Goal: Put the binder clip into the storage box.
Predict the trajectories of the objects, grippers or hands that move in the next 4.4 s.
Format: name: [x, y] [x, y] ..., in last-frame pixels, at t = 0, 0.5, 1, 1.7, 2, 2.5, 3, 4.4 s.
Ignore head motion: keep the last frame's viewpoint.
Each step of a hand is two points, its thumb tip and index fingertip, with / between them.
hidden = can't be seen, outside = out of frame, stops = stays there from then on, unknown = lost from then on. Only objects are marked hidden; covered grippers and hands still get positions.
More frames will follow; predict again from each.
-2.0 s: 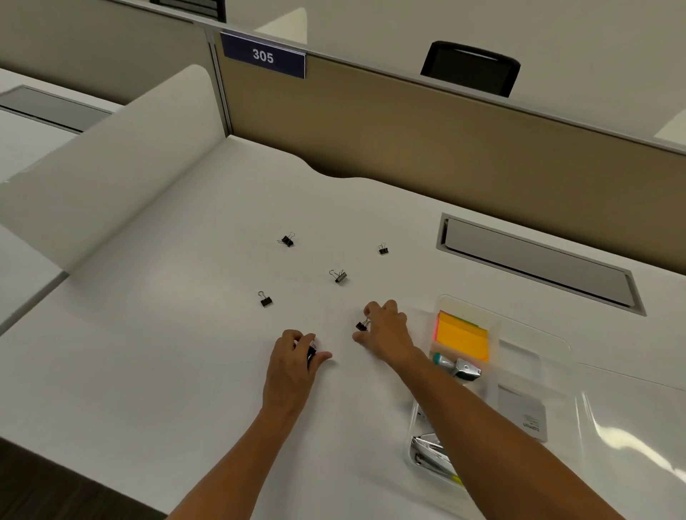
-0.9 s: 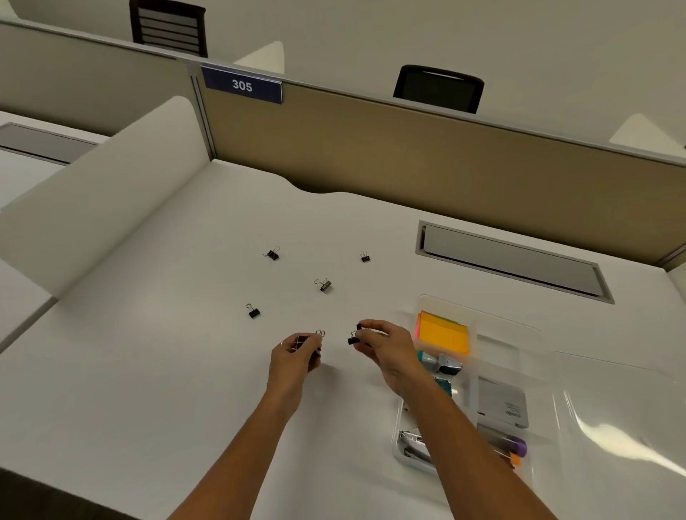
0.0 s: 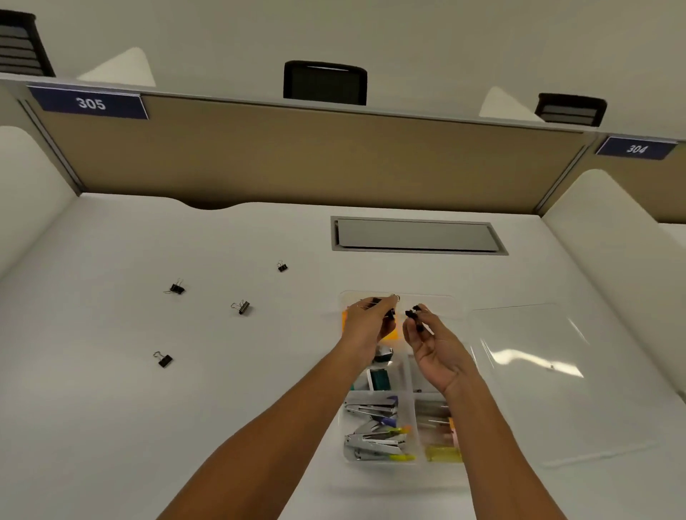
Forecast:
black binder clips: [384, 308] [414, 308] [421, 318] [422, 328] hidden hidden hidden hidden
black binder clips: [414, 315] [461, 311] [446, 318] [430, 322] hidden hidden hidden hidden
left hand: [395, 299]/[396, 305] [425, 296]/[424, 302] [426, 297]/[424, 305] [402, 277]/[413, 294] [362, 279]/[378, 292] [252, 315]/[261, 317] [201, 359]/[163, 350] [215, 289]/[194, 278]
right hand: [414, 314]/[411, 309] [464, 307]/[457, 303] [445, 312]/[444, 311] [452, 298]/[448, 299] [436, 291]/[431, 287] [344, 285]/[342, 280] [262, 323]/[288, 301] [235, 299]/[260, 271]

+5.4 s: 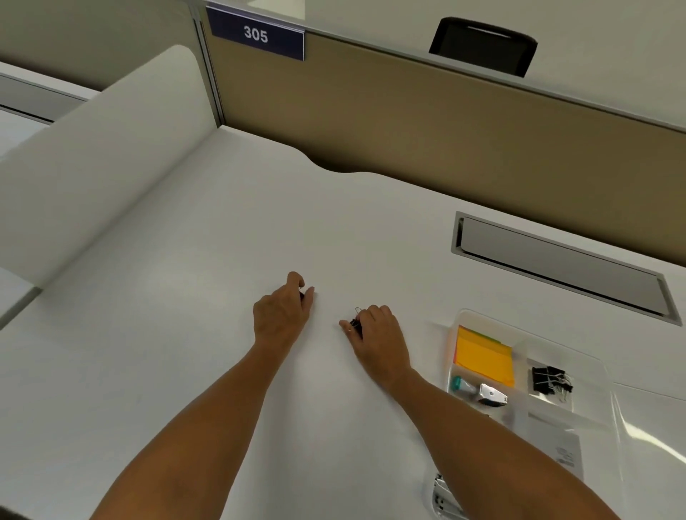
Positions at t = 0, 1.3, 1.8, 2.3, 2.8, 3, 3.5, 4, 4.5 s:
black binder clip: [301, 296] [299, 357] [345, 352] [461, 357] [532, 380] [550, 382] hidden hidden hidden
black binder clip: [356, 325] [373, 406] [403, 407] [518, 427] [584, 438] [600, 432] hidden hidden hidden
left hand: [309, 290]/[294, 290] [298, 328]/[307, 339] [351, 325]/[371, 325] [466, 342]/[479, 347] [539, 339]/[545, 365] [559, 341]/[560, 364] [560, 342]/[548, 359] [560, 351]/[545, 367] [567, 360]/[540, 372]
right hand: [347, 321]/[362, 330] [358, 390]/[348, 372] [399, 395]/[385, 361] [541, 386]/[503, 381] [623, 407]/[580, 400] [641, 405]/[597, 401] [646, 391]/[595, 390] [648, 400]/[595, 392] [645, 403]/[597, 395]

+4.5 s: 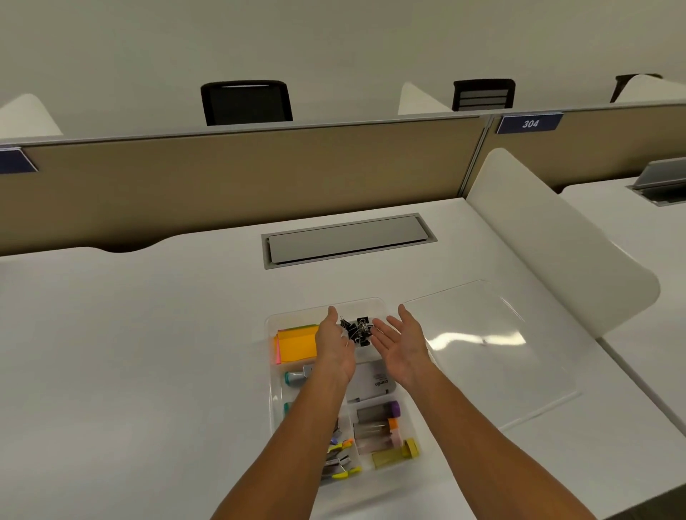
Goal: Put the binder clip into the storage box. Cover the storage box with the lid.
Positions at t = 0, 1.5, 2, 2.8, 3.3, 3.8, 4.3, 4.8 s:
clear plastic lid: [488, 350] [488, 350] [488, 350] [485, 349] [490, 356] [506, 346] [518, 285] [457, 286]
left hand: [337, 307]/[341, 324] [439, 349]/[438, 348] [485, 354]/[473, 346] [503, 367]/[477, 355] [502, 362]/[481, 353] [514, 344]/[492, 338] [580, 282]/[543, 277] [494, 291]/[465, 270]
right hand: [395, 306]/[382, 318] [508, 372]/[486, 369] [538, 368]/[527, 364] [552, 372]/[556, 351] [563, 368]/[566, 354] [577, 341]/[576, 333] [559, 309]/[559, 297] [464, 362]/[485, 309]

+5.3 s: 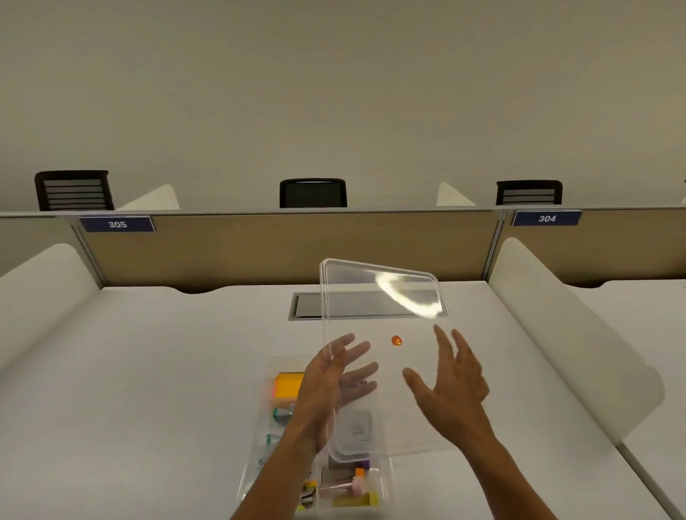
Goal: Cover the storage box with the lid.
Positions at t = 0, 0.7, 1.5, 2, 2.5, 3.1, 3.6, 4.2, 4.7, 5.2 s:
clear plastic lid: [390, 356] [370, 369] [355, 380] [350, 386] [331, 405] [323, 420] [320, 425] [322, 431] stops
left hand: [347, 346]/[354, 338] [308, 361]/[318, 356] [279, 373]/[303, 368] [278, 380]/[296, 378] [258, 398]/[269, 406] [251, 416]/[255, 423] [249, 420]/[256, 428] [253, 422]/[256, 419] [256, 439]/[250, 439] [259, 438]/[247, 446]
right hand: [404, 366]/[438, 327] [415, 373]/[441, 351] [398, 380]/[420, 359] [389, 389]/[412, 369] [367, 412]/[392, 388] [358, 426]/[377, 406] [359, 431]/[383, 412] [362, 436]/[388, 415] [368, 432]/[392, 429] [362, 436]/[388, 435]

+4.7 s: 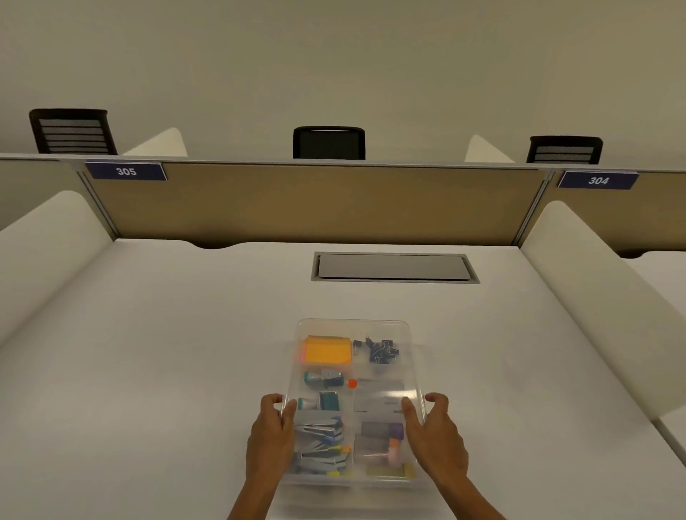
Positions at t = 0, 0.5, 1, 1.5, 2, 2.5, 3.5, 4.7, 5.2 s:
left hand: [290, 402]/[283, 401] [294, 402]/[281, 408] [294, 403]/[282, 411] [295, 403]/[282, 412] [294, 404]/[285, 417] [294, 403]/[288, 419] [295, 400]/[291, 426] [331, 350]/[313, 327] [331, 351]/[315, 326]
right hand: [405, 401]/[428, 398] [399, 404]/[423, 403] [399, 406]/[422, 415] [398, 407]/[421, 418] [401, 406]/[419, 421] [401, 405]/[418, 428] [399, 406]/[420, 425] [365, 367]/[392, 332] [363, 366]/[392, 332]

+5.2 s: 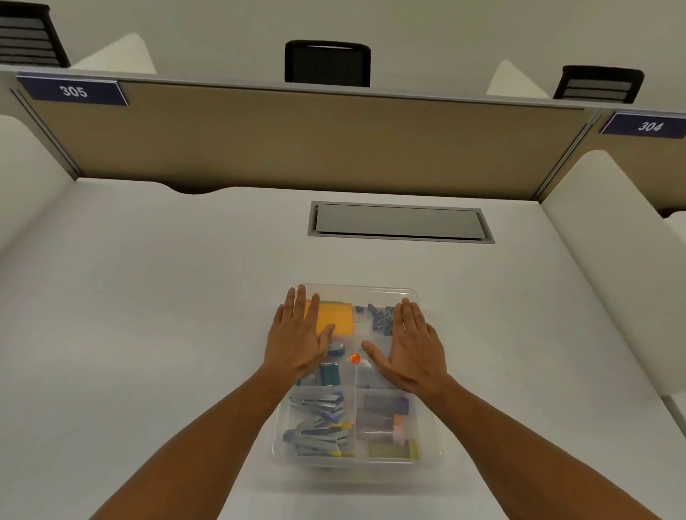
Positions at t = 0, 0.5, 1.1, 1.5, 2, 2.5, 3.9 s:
clear plastic lid: [355, 369] [356, 369] [356, 372] [356, 370] [355, 355] [355, 340] [354, 321]
clear storage box with stationery: [355, 376] [355, 376] [355, 376] [355, 376] [355, 363] [354, 347] [353, 327]
left hand: [332, 324]/[313, 293] [328, 328]/[320, 312] [338, 400]/[329, 365] [338, 399]/[327, 360] [336, 386]/[328, 350] [338, 367]/[327, 333] [341, 328]/[327, 302]
right hand: [368, 341]/[399, 302] [368, 341]/[396, 307] [375, 419]/[388, 367] [371, 416]/[387, 369] [367, 404]/[384, 354] [365, 384]/[382, 338] [366, 356]/[381, 308]

